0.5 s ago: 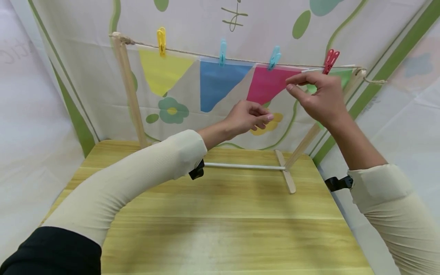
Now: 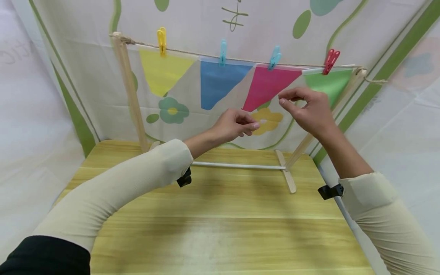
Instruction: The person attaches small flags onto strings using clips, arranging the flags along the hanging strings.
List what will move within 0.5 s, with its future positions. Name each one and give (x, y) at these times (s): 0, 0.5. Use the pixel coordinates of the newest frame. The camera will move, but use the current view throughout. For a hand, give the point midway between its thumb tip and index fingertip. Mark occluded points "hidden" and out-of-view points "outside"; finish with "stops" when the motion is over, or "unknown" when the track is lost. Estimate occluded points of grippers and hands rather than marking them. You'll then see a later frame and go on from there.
left hand: (259, 127) (240, 134)
right hand: (281, 98) (274, 112)

